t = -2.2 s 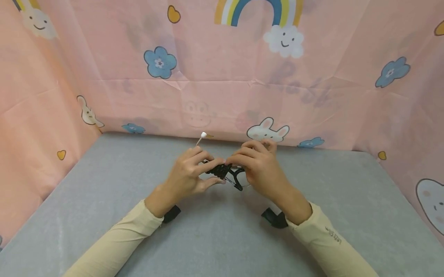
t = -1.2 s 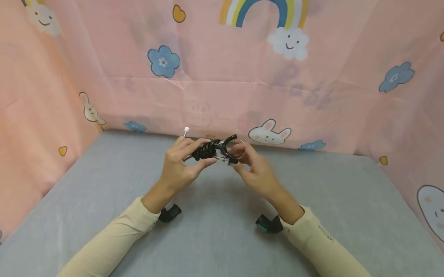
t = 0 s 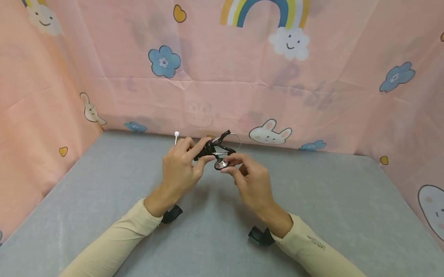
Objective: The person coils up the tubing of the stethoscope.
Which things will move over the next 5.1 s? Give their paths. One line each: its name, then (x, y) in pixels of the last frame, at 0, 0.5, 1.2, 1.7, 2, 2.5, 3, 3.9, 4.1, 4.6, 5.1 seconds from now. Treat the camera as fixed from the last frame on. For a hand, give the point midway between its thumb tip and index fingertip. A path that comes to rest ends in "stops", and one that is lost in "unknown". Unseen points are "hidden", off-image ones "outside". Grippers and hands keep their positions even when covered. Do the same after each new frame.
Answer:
black stethoscope with white eartips: (205, 149) (208, 153) (209, 155) (216, 162) (216, 163) (216, 165) (217, 165) (219, 164) (218, 163) (218, 164) (215, 161)
left hand: (220, 148) (222, 151) (224, 152) (231, 159) (233, 160) (230, 159) (230, 163) (236, 164) (233, 162) stops
right hand: (230, 164) (229, 167) (233, 158) (241, 167) (243, 168) (243, 168) (243, 170) (247, 169) (244, 169) (242, 167) (238, 168)

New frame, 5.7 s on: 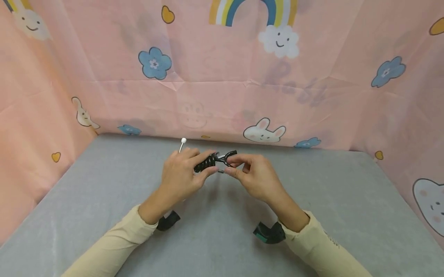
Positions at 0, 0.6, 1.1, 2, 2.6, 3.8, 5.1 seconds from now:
black stethoscope with white eartips: (207, 162) (196, 152) (196, 152) (196, 147) (203, 155) (209, 167) (201, 160)
left hand: (223, 161) (213, 154) (212, 151) (214, 146) (217, 152) (227, 166) (219, 162)
right hand: (232, 166) (237, 154) (213, 174) (218, 168) (228, 156) (241, 165) (226, 165)

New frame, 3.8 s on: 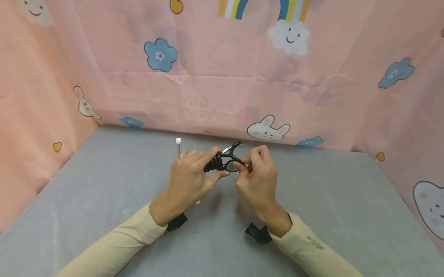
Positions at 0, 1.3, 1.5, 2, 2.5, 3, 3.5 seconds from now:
black stethoscope with white eartips: (214, 163) (206, 156) (209, 157) (211, 158) (215, 154) (215, 149) (225, 156)
left hand: (232, 163) (224, 158) (226, 157) (230, 160) (230, 154) (221, 150) (228, 156)
right hand: (246, 162) (231, 161) (232, 161) (235, 162) (239, 156) (240, 154) (245, 159)

